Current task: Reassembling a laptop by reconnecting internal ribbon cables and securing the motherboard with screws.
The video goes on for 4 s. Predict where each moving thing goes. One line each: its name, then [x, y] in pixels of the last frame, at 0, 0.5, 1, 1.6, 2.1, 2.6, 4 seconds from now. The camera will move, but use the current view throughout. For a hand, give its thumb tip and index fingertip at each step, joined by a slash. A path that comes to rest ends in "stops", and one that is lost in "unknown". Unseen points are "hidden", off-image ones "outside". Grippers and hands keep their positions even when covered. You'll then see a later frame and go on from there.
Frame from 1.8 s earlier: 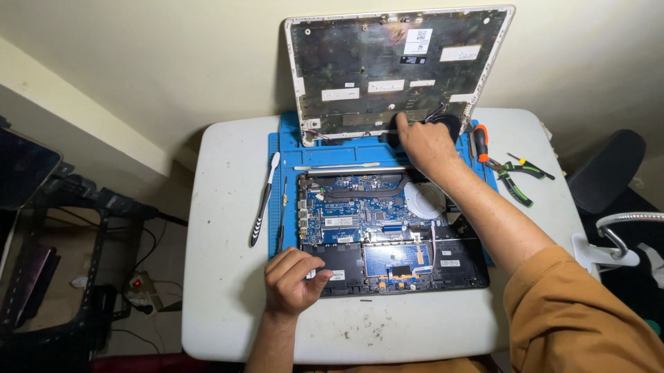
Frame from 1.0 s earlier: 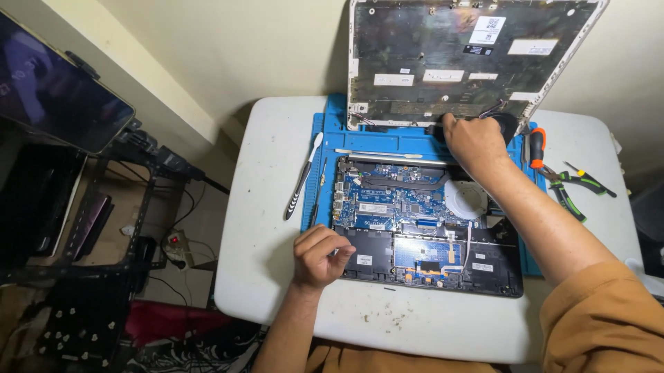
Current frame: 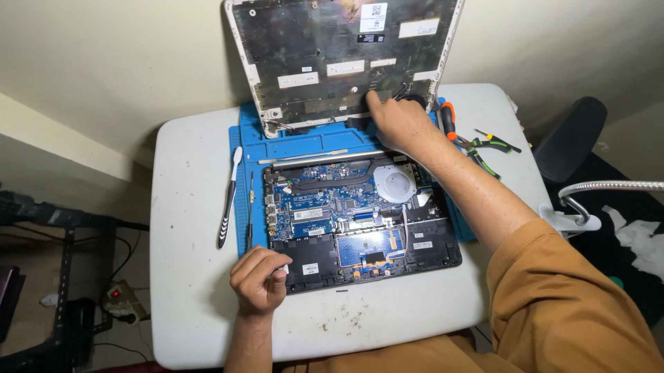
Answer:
small white-labelled wireless card: hidden hidden [441, 191] [427, 197] [426, 198] [441, 193] [427, 197]
right hand: [395, 122]/[380, 108] [398, 131]/[387, 132] [445, 193]/[443, 182] [431, 195]/[439, 182] [428, 199]/[440, 182] [444, 188]/[459, 189] [426, 196]/[442, 181]

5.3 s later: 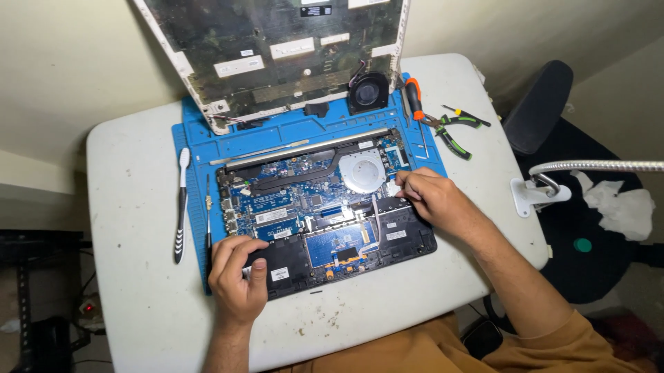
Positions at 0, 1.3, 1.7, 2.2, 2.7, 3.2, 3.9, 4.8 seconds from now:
blue-handled screwdriver with taped shaft: [209, 223] [313, 250] [320, 250] [322, 246] [324, 248] [299, 258] [319, 276] [344, 256]
left hand: [260, 261]/[266, 246] [306, 266]/[302, 259] [313, 265]/[309, 257] [315, 264]/[312, 254] [318, 264]/[315, 254] [290, 272]/[287, 263] [307, 289]/[304, 279] [325, 267]/[326, 263]
right hand: [404, 191]/[420, 199] [343, 233]/[340, 226] [347, 231]/[344, 223] [358, 226]/[347, 216] [346, 226]/[339, 228] [378, 234]/[377, 231] [381, 232]/[399, 222] [406, 216]/[419, 198]

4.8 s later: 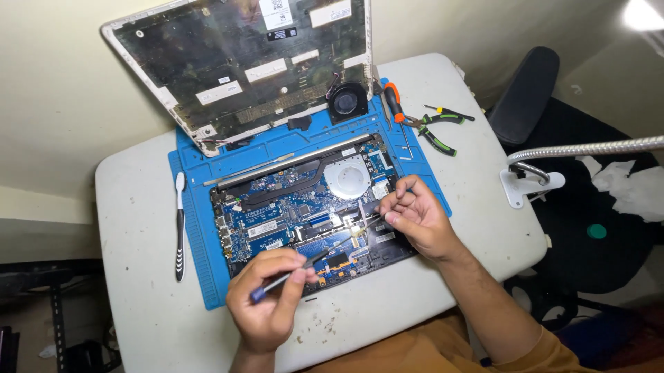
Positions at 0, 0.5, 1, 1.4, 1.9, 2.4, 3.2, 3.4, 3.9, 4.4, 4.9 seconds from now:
blue-handled screwdriver with taped shaft: [314, 260] [334, 175] [369, 163] [374, 160] [382, 160] [403, 163] hidden hidden hidden hidden hidden
left hand: [301, 272]/[301, 268] [324, 169]/[322, 175] [377, 149]/[368, 155] [387, 150]/[376, 154] [399, 154]/[386, 156] [410, 161]/[414, 155] [418, 151]/[399, 139] [402, 151]/[391, 144] [406, 150]/[397, 147] [408, 152]/[402, 157] [415, 151]/[404, 157]
right hand: [389, 217]/[400, 198] [384, 219]/[389, 192] [382, 226]/[387, 197] stops

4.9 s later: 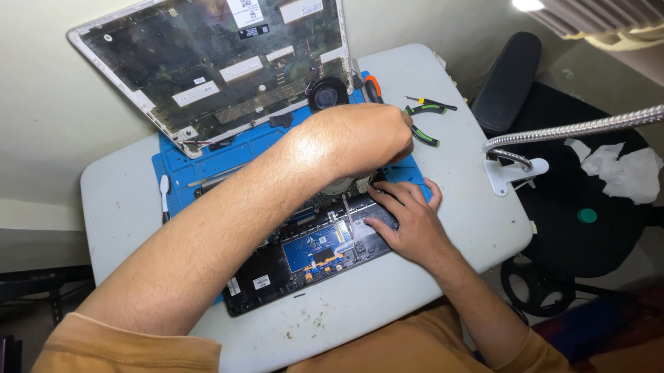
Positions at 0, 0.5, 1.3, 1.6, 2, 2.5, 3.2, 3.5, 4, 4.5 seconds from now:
blue-handled screwdriver with taped shaft: hidden hidden [338, 162] [254, 216] [239, 262] [238, 262] [247, 273] [250, 272] stops
left hand: [390, 143]/[381, 150] [397, 156]/[375, 151] [329, 150]/[322, 152] [222, 230]/[217, 245] [222, 290]/[220, 301] [217, 288]/[209, 316] [227, 294]/[216, 319] [232, 295]/[220, 324] [220, 306]/[223, 322] [226, 304]/[220, 326]
right hand: [368, 218]/[370, 193] [366, 218]/[371, 194] [372, 217]/[373, 191] [360, 216]/[360, 195] [249, 259]/[245, 238] [250, 240]/[245, 232] [259, 249]/[259, 254] [280, 234]/[274, 246] [306, 216]/[308, 221] [303, 222]/[301, 224]

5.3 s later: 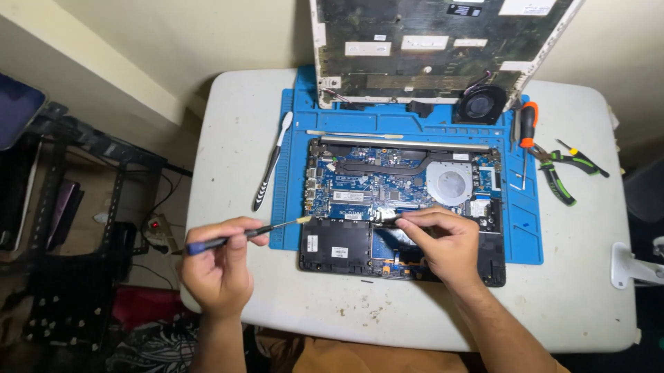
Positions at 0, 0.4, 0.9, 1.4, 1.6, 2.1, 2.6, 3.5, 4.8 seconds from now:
blue-handled screwdriver with taped shaft: [268, 229] [266, 208] [278, 204] [281, 204] [283, 205] [286, 206] [289, 206] hidden [253, 176]
left hand: [238, 236]/[238, 231] [262, 197]/[261, 199] [275, 194]/[272, 197] [278, 196]/[275, 198] [282, 196]/[279, 198] [288, 198]/[285, 202] [279, 211]/[286, 200] [291, 210]/[295, 206] [212, 179]/[196, 184]
right hand: [399, 224]/[403, 219] [404, 217]/[398, 218] [400, 219]/[394, 219] [398, 221]/[393, 220] [398, 220]/[394, 220] [395, 222]/[390, 221] [317, 228]/[310, 186] [288, 213]/[290, 204] [384, 220]/[383, 185]

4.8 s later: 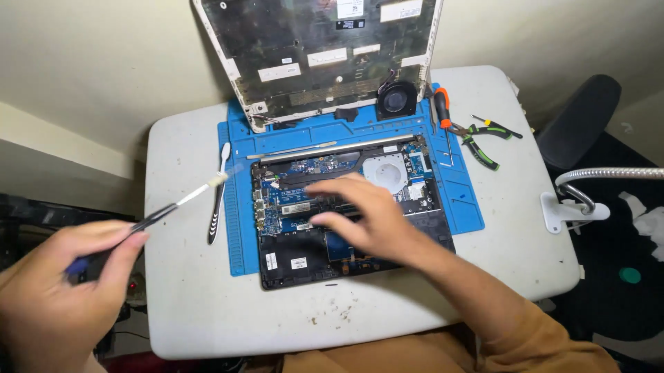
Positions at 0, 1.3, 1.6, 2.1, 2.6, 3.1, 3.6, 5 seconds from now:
blue-handled screwdriver with taped shaft: [171, 208] [234, 219] [243, 219] stops
left hand: [139, 221]/[123, 229] [237, 253]/[232, 247] [243, 248]/[234, 243] [337, 215]/[334, 203] [416, 197]/[416, 186] [404, 180]/[403, 170] [415, 192]/[416, 180] [417, 199]/[415, 185]
right hand: [314, 222]/[307, 191] [439, 191]/[426, 187] [434, 186]/[427, 178] [438, 189]/[432, 189] [437, 186]/[430, 192] stops

